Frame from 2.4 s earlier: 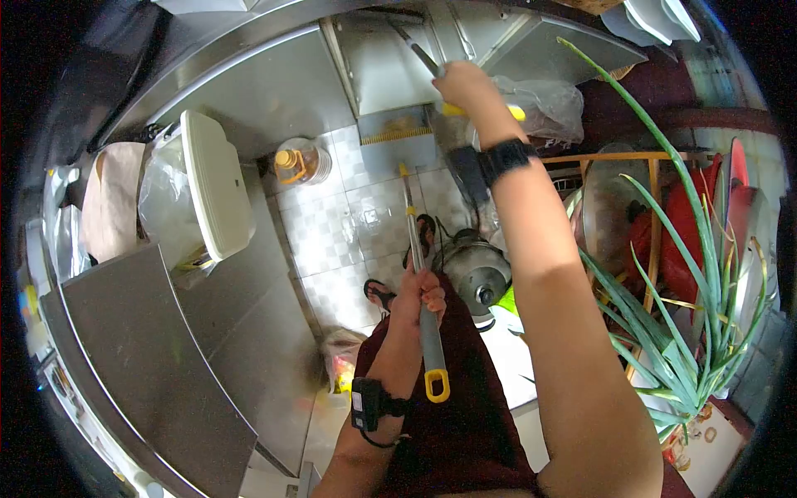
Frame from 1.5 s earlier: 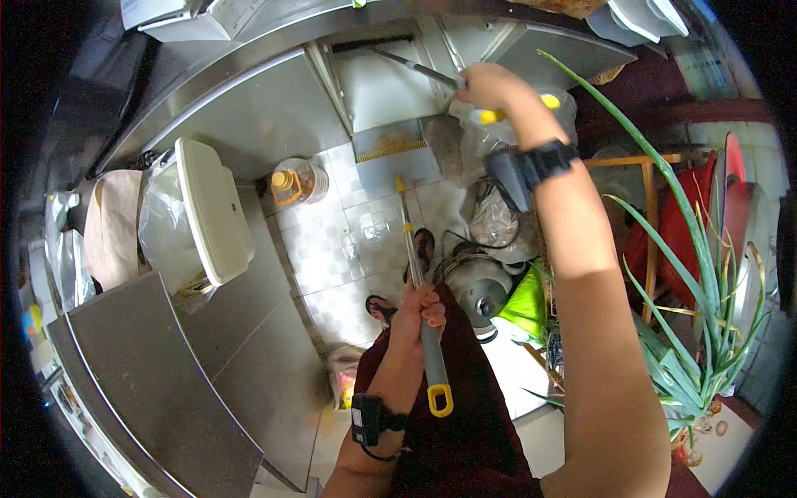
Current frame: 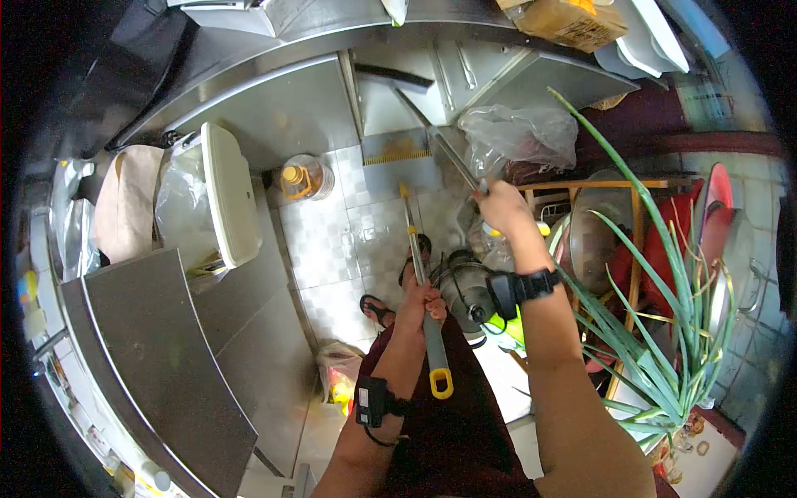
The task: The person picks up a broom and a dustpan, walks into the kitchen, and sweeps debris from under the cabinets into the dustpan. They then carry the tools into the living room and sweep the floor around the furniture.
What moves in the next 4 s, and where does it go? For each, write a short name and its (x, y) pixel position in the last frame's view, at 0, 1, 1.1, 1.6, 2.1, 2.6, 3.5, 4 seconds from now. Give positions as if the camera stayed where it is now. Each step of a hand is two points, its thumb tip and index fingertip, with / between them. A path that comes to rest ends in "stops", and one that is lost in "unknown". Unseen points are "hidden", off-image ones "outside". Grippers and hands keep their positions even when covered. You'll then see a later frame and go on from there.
long-handled broom with grey and yellow grip: (438, 137) (457, 159) (461, 161) (419, 154) (437, 105) (477, 198) (484, 228) (503, 247)
grey long-handled dustpan with yellow trim: (411, 229) (409, 230) (408, 230) (413, 231) (421, 230) (425, 231) (427, 245) (439, 245)
left hand: (426, 279)/(423, 279) (425, 280)/(423, 282) (424, 280)/(421, 283) (423, 279)/(420, 288) (418, 276)/(414, 289) (425, 274)/(422, 287) (423, 288)/(417, 296) (424, 284)/(421, 293)
right hand: (481, 192)/(486, 188) (512, 235)/(517, 219) (520, 240)/(525, 226) (438, 225)/(446, 221) (449, 155)/(452, 153) (511, 273)/(514, 263) (511, 321)/(517, 303) (519, 340)/(523, 323)

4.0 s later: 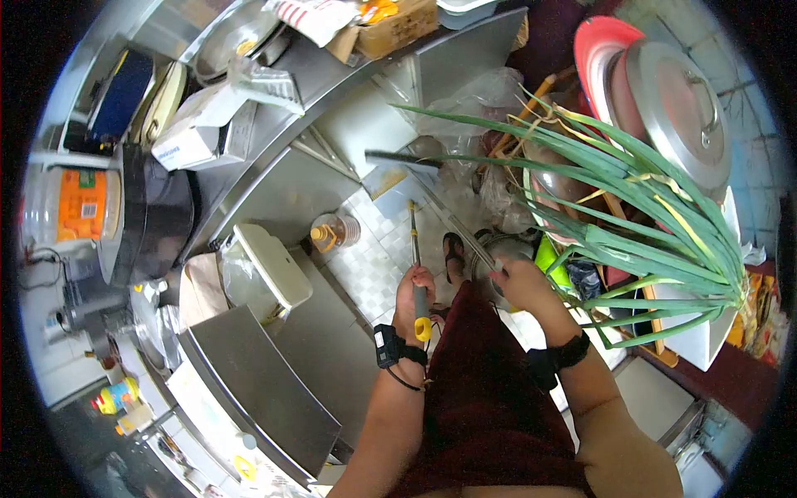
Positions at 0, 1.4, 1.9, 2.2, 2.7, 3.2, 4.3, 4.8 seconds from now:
long-handled broom with grey and yellow grip: (445, 210) (424, 180) (421, 190) (422, 166) (432, 175) (420, 188) (391, 195) (368, 138)
grey long-handled dustpan with yellow trim: (413, 232) (425, 226) (422, 229) (424, 228) (428, 229) (418, 232) (396, 240) (394, 237)
right hand: (494, 273)/(496, 259) (475, 213)/(471, 223) (479, 234)/(470, 233) (478, 210)/(466, 217) (500, 230)/(487, 231) (474, 251)/(471, 240) (476, 281)/(477, 258) (400, 161)/(411, 156)

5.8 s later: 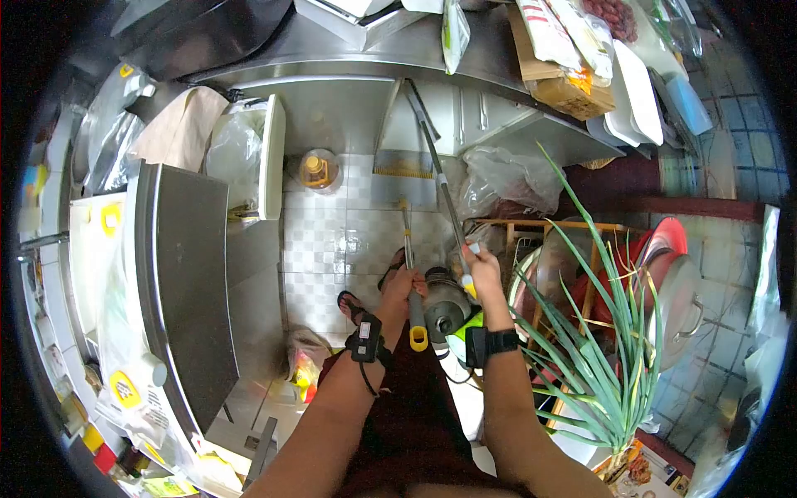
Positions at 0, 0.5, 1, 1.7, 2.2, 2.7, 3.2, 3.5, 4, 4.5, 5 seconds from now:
long-handled broom with grey and yellow grip: (442, 181) (449, 168) (449, 180) (476, 194) (469, 205) (466, 129) (459, 156) (476, 210) (481, 197) (490, 228) (465, 161)
grey long-handled dustpan with yellow trim: (407, 232) (405, 230) (410, 228) (416, 231) (425, 231) (432, 227) (426, 225) (428, 231) (439, 241) (450, 247) (441, 237)
left hand: (418, 270)/(413, 272) (417, 268)/(413, 269) (417, 266)/(412, 268) (418, 267)/(414, 277) (422, 269)/(421, 275) (425, 271)/(420, 278) (419, 269)/(413, 275) (418, 267)/(417, 277) (421, 273)/(419, 281) (434, 276)/(432, 282) (426, 271)/(423, 282)
right hand: (464, 249)/(462, 245) (484, 236)/(479, 235) (490, 242)/(484, 253) (515, 262)/(509, 270) (501, 276)/(490, 280) (477, 151)/(465, 155) (472, 188)/(462, 194) (501, 281)/(490, 288) (488, 241)/(476, 237) (493, 297)/(483, 292) (472, 187)/(461, 192)

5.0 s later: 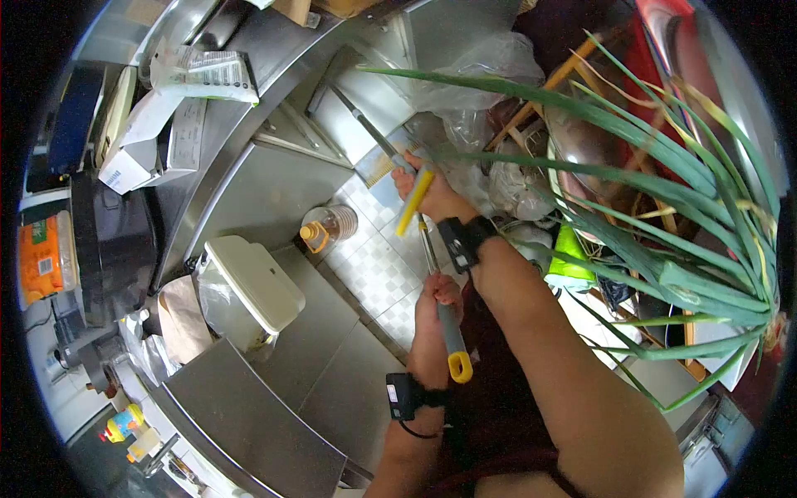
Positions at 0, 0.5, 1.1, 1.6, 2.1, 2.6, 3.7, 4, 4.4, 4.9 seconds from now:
long-handled broom with grey and yellow grip: (376, 134) (321, 127) (334, 109) (381, 130) (341, 109) (354, 92) (375, 110) (365, 101) (344, 86) (352, 107)
grey long-handled dustpan with yellow trim: (422, 227) (383, 156) (421, 246) (407, 206) (416, 234) (414, 225) stops
right hand: (409, 149)/(403, 166) (333, 142)/(328, 151) (352, 114)/(343, 128) (412, 143)/(403, 152) (353, 135)/(358, 136) (387, 98)/(386, 97) (404, 125)/(411, 113) (386, 119)/(394, 109) (375, 85)/(377, 86) (379, 120)/(380, 120)

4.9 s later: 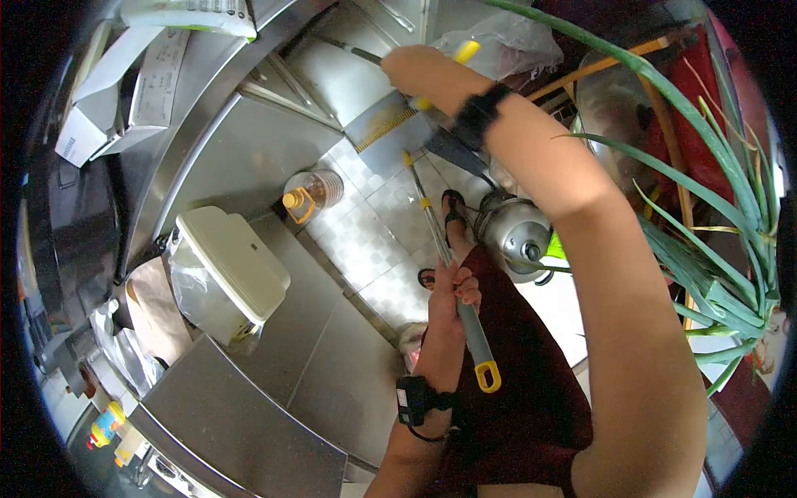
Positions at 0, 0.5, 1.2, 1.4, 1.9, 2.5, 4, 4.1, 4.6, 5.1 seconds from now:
long-handled broom with grey and yellow grip: (366, 56) (404, 78) (431, 134) (421, 117) (362, 48) (379, 47) (362, 50) (362, 57) (365, 109) (377, 122)
grey long-handled dustpan with yellow trim: (423, 203) (420, 204) (415, 206) (416, 205) (429, 200) (429, 194) (415, 202) (413, 201) (404, 206) (404, 212)
left hand: (444, 264)/(451, 272) (441, 262)/(445, 270) (443, 260)/(447, 267) (446, 262)/(446, 268) (453, 260)/(455, 262) (457, 255)/(454, 250) (444, 257)/(446, 268) (448, 257)/(448, 265) (442, 253)/(437, 248) (446, 253)/(443, 258)
right hand: (398, 74)/(398, 75) (448, 115)/(460, 105) (501, 197)/(504, 180) (496, 189)/(502, 177) (377, 48)/(372, 58) (409, 48)/(400, 61) (386, 73)/(401, 70) (385, 82)/(398, 79) (456, 162)/(461, 168) (480, 188)/(480, 198)

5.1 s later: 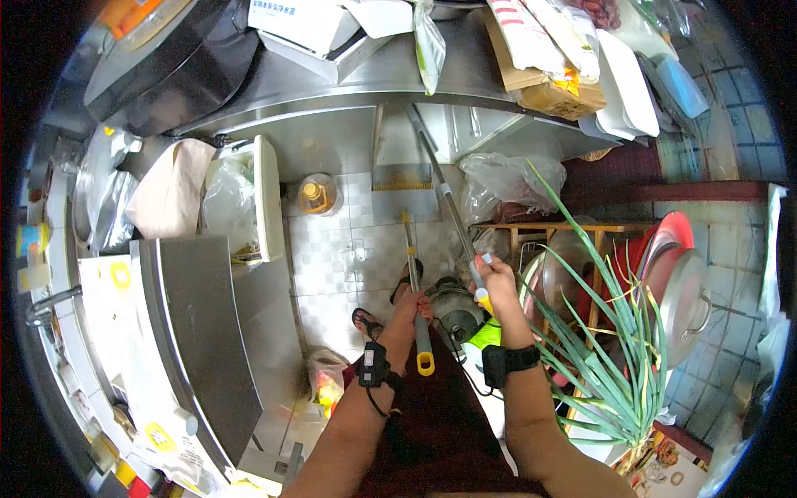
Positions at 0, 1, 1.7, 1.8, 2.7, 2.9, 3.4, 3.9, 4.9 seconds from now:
long-handled broom with grey and yellow grip: (446, 190) (469, 182) (491, 194) (496, 194) (480, 228) (474, 211) (481, 226) (478, 245) (468, 306)
grey long-handled dustpan with yellow trim: (411, 250) (422, 257) (423, 263) (422, 264) (415, 259) (416, 261) (416, 264) (413, 264) (389, 288)
left hand: (422, 291)/(418, 294) (432, 290)/(428, 294) (430, 291)/(425, 299) (429, 290)/(425, 298) (427, 287)/(421, 293) (430, 291)/(424, 298) (427, 292)/(423, 300) (425, 291)/(421, 299) (396, 324)/(397, 335)
right hand: (478, 258)/(472, 265) (507, 223)/(506, 223) (539, 227)/(537, 224) (553, 228)/(550, 225) (523, 266)/(530, 261) (503, 251)/(512, 246) (520, 284)/(526, 277) (524, 299)/(535, 292) (526, 373)/(521, 371)

